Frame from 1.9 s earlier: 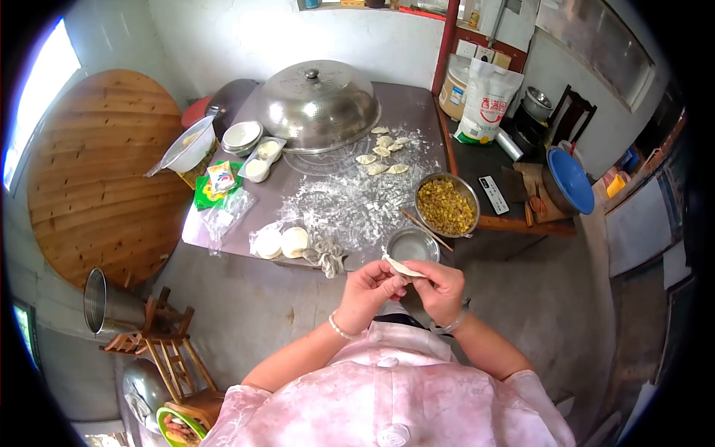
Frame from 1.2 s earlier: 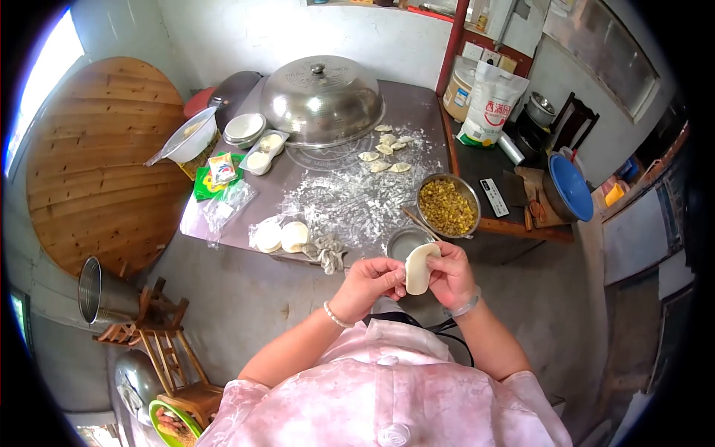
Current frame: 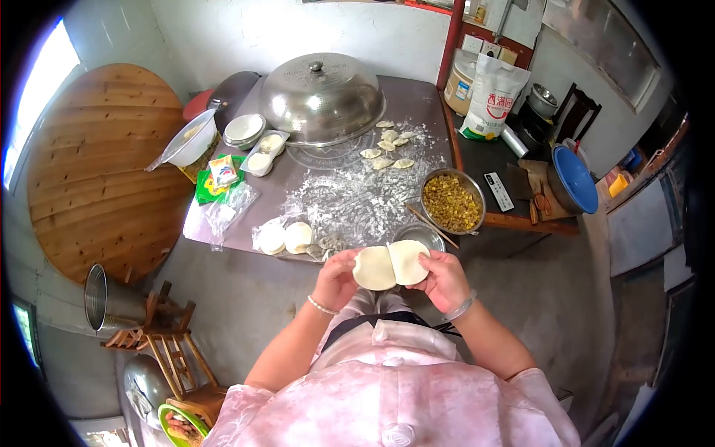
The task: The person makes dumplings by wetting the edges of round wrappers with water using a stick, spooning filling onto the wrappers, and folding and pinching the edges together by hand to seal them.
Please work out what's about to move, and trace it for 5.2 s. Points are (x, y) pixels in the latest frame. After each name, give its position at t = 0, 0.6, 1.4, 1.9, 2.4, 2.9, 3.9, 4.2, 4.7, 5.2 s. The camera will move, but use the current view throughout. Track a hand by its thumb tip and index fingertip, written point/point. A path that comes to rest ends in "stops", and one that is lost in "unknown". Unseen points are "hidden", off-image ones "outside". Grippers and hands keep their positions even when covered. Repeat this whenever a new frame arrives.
round dumpling wrapper: (409, 261) (410, 266) (393, 254) (372, 265) (349, 276) (360, 274) (365, 275) (366, 274) (381, 262) (392, 229)
round dumpling wrapper: (374, 268) (315, 240) (296, 237) stops
metal spoon: (459, 226) (459, 226) (459, 226) (459, 226) (459, 226) (463, 225) (450, 218) (454, 218) (462, 219) (435, 214)
left hand: (352, 261)/(359, 256) (297, 239)/(305, 233) (345, 235)/(383, 240) (354, 243)/(382, 239) (329, 253)/(357, 255) (339, 252)/(368, 252) (346, 253)/(372, 254) (347, 253)/(374, 254) (361, 236)/(390, 238) (365, 210)/(398, 207)
right hand: (421, 256)/(407, 254) (421, 259)/(410, 258) (407, 246)/(394, 243) (430, 244)/(426, 237) (469, 224)/(469, 222) (476, 229)/(479, 231) (455, 220)/(456, 223) (462, 221)/(462, 224) (472, 222)/(469, 227) (462, 227)/(457, 232)

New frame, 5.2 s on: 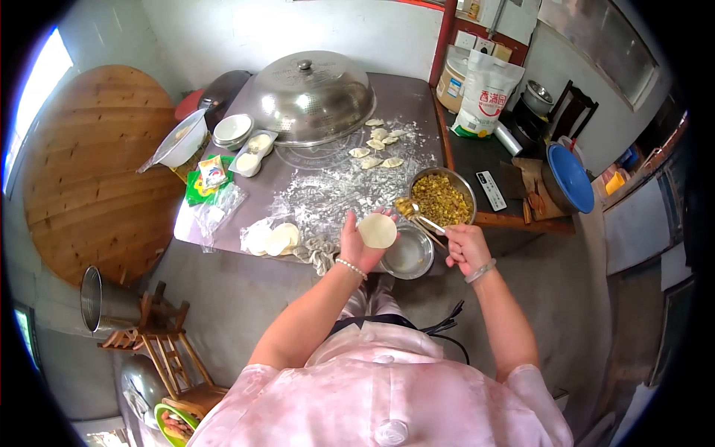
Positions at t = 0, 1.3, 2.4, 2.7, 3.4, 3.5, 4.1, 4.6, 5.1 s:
round dumpling wrapper: (377, 231) (384, 232) (372, 242) (374, 241) (380, 230) (380, 231) (378, 233) (355, 242) (348, 251)
metal spoon: (420, 217) (408, 231) (443, 216) (446, 216) (409, 231) (408, 233) (433, 214) (445, 220) (451, 228)
left hand: (349, 212)/(383, 208) (361, 212)/(388, 209) (351, 222)/(378, 221) (353, 221)/(379, 219) (357, 211)/(384, 208) (357, 211)/(384, 208) (358, 213)/(384, 210) (335, 223)/(363, 218) (325, 231)/(353, 227)
right hand: (448, 230)/(442, 234) (429, 256)/(426, 245) (443, 224)/(440, 230) (456, 223)/(455, 228) (429, 252)/(429, 245) (428, 257)/(427, 248) (453, 229)/(448, 230) (447, 230)/(453, 229) (448, 239)/(444, 238)

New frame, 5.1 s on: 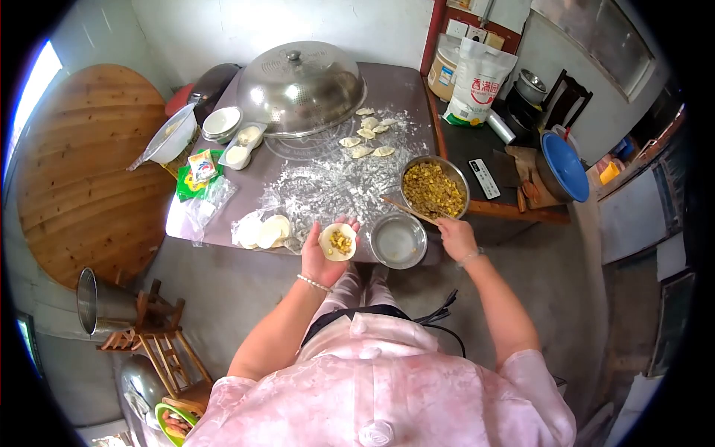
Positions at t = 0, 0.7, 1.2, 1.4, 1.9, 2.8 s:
round dumpling wrapper: (338, 241) (351, 245) (357, 243) (363, 244) (361, 245) (355, 246)
wooden stick: (411, 212) (421, 243) (430, 238) (408, 247) (394, 248) (428, 245)
left hand: (315, 222)/(343, 217) (323, 224)/(356, 219) (329, 222)/(364, 218) (335, 222)/(369, 219) (331, 220)/(368, 219) (326, 221)/(364, 220)
right hand: (441, 227)/(437, 226) (440, 250)/(434, 246) (457, 262)/(448, 248) (440, 272)/(428, 256) (437, 277)/(425, 260) (453, 258)/(441, 250)

